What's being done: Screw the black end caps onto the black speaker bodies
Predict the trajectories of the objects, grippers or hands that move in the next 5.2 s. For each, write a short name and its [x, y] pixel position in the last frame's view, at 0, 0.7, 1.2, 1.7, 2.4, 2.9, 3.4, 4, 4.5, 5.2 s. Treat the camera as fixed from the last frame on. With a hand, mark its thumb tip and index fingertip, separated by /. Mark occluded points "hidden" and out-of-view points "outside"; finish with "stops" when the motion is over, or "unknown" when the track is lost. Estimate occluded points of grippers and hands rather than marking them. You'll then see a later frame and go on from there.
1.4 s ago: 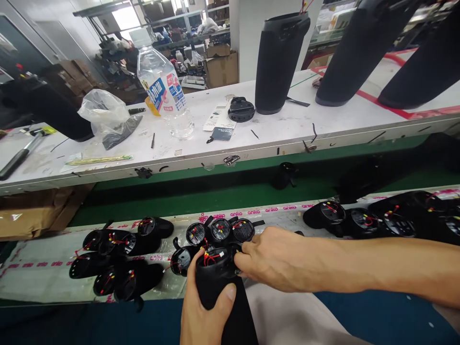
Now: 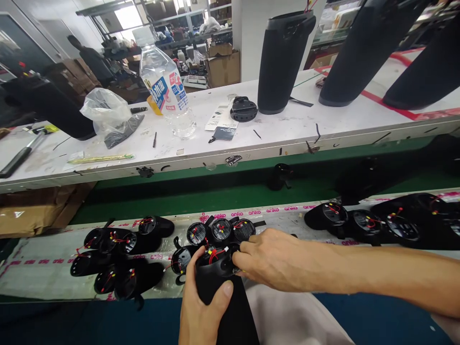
black fabric-covered speaker body: [226, 299] [227, 299] [223, 299] [230, 299] [237, 289] [235, 291] [286, 248] [257, 252] [264, 252] [264, 252]
black fabric-covered speaker body: [280, 176] [280, 176] [280, 176] [280, 176] [280, 176] [280, 176] [280, 176] [280, 176] [274, 163] hidden
yellow and black utility knife: [239, 271] [245, 270] [249, 269] [245, 261] [263, 285] [267, 258] [323, 257] [268, 266] [258, 177] [321, 219]
left hand: [224, 274]/[203, 248] [225, 274]/[201, 252] [199, 266]/[201, 251] [195, 261]/[198, 254] [217, 282]/[211, 249] [221, 270]/[211, 248] [242, 247]/[232, 226] [241, 254]/[234, 246] unknown
right hand: [240, 272]/[250, 270] [249, 265]/[252, 273] [238, 274]/[239, 269] [229, 288]/[227, 249] [247, 274]/[228, 264] [245, 263]/[244, 250] [305, 261]/[306, 255] [272, 270]/[265, 268] [255, 185]/[255, 176] [319, 241]/[303, 231]

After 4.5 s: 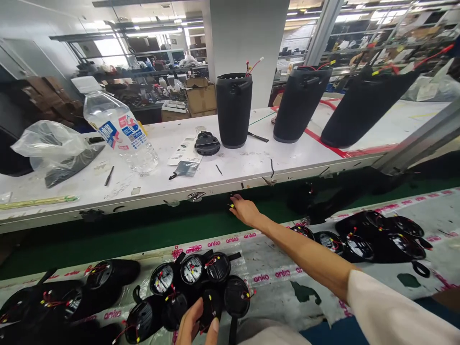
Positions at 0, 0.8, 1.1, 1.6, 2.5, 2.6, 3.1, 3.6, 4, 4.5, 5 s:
black fabric-covered speaker body: [234, 204] outside outside outside outside outside outside outside outside outside outside
yellow and black utility knife: [232, 205] [279, 267] [273, 300] [266, 318] outside outside outside outside outside outside outside
right hand: [229, 214]/[229, 204] [275, 300]/[264, 282] [272, 311]/[264, 301] unknown

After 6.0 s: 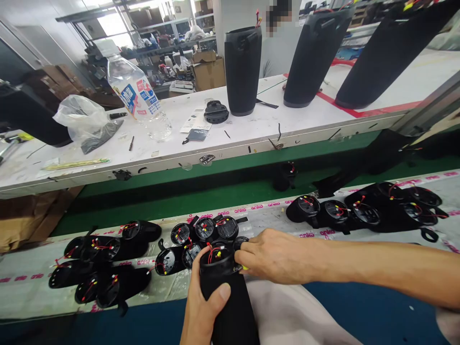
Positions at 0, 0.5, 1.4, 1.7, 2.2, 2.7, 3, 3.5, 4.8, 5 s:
black fabric-covered speaker body: [229, 295] [226, 298] [226, 298] [225, 299] [227, 302] stops
yellow and black utility knife: [243, 267] [242, 270] [239, 273] [239, 275] [240, 258] [236, 273] [237, 273] [241, 265] [236, 273] [236, 274]
left hand: [226, 280]/[208, 249] [223, 274]/[205, 249] [227, 277]/[204, 254] [228, 276]/[201, 256] [219, 274]/[207, 256] [227, 275]/[204, 255] [228, 275]/[204, 257] [218, 277]/[209, 251] [224, 276]/[205, 256] [224, 274]/[204, 257]

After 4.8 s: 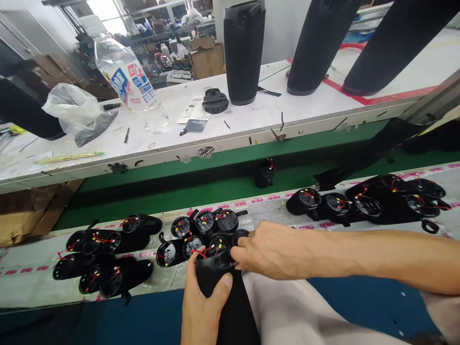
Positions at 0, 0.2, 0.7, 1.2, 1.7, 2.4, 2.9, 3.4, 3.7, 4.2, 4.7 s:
black fabric-covered speaker body: [226, 295] [227, 295] [229, 294] [228, 293] [226, 298] [227, 298] [227, 299] [224, 299] [221, 302] stops
yellow and black utility knife: [236, 265] [237, 265] [236, 264] [237, 261] [235, 266] [235, 269] [233, 268] [226, 272] [230, 270] [223, 273] [222, 276]
left hand: [224, 268]/[205, 249] [225, 266]/[204, 249] [227, 263]/[204, 248] [223, 264]/[207, 244] [219, 267]/[202, 249] [224, 268]/[204, 249] [222, 265]/[199, 253] [210, 270]/[193, 251] [206, 275]/[194, 253] [204, 273]/[182, 261] [208, 273]/[182, 266]
right hand: [237, 267]/[245, 262] [239, 265]/[246, 261] [241, 261]/[245, 258] [237, 267]/[242, 260] [232, 271]/[240, 264] [238, 265]/[244, 263] [247, 261]/[244, 263] [230, 271]/[237, 268] [226, 276]/[235, 272] [222, 278]/[232, 276] [240, 279]/[237, 289]

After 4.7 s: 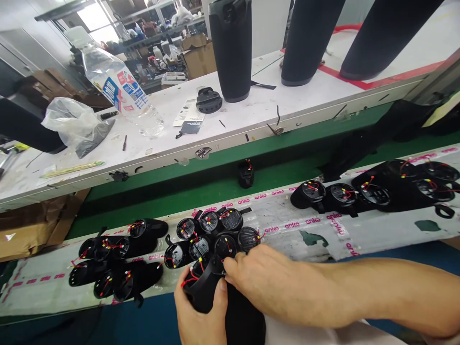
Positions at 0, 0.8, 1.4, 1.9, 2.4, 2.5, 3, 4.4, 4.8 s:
black fabric-covered speaker body: [227, 302] [230, 295] [227, 299] [225, 299] [229, 294] [230, 295] [234, 290] [231, 288] [230, 287]
yellow and black utility knife: [227, 275] [231, 263] [229, 269] [224, 272] [235, 262] [235, 262] [240, 251] [241, 260] [240, 257]
left hand: [214, 273]/[189, 268] [214, 265]/[195, 254] [214, 269]/[192, 263] [205, 270]/[188, 262] [216, 270]/[201, 247] [217, 270]/[202, 247] [214, 266]/[211, 243] [225, 264]/[208, 247] [224, 263]/[205, 248]
right hand: [246, 277]/[244, 287] [233, 266]/[236, 261] [250, 271]/[245, 280] [230, 277]/[233, 277] [232, 262]/[238, 255] [234, 259]/[240, 255] [237, 261]/[242, 253] [245, 250]/[245, 252] [249, 245]/[245, 250]

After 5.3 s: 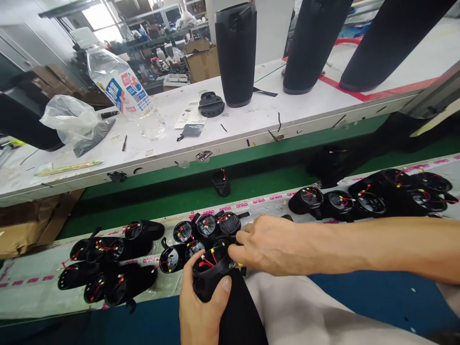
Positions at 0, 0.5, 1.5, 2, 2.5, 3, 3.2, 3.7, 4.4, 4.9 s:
black fabric-covered speaker body: [229, 295] [231, 298] [231, 297] [232, 296] [231, 294] [231, 298] [231, 299] [227, 299] [271, 256] [268, 213]
yellow and black utility knife: [238, 265] [236, 258] [237, 264] [236, 247] [239, 256] [239, 269] [240, 271] [258, 239] [296, 250] [278, 218]
left hand: [224, 269]/[204, 253] [222, 265]/[208, 247] [227, 267]/[208, 251] [212, 279]/[202, 246] [224, 277]/[214, 249] [229, 276]/[212, 252] [230, 278]/[211, 253] [228, 270]/[198, 256] [281, 266]/[248, 230] [211, 199]/[199, 193]
right hand: [246, 254]/[245, 257] [235, 262]/[239, 254] [241, 260]/[247, 260] [224, 267]/[226, 254] [238, 262]/[242, 257] [259, 261]/[253, 268] [260, 265]/[252, 270] [248, 251]/[247, 246] [291, 268]/[278, 251] [279, 223]/[275, 219]

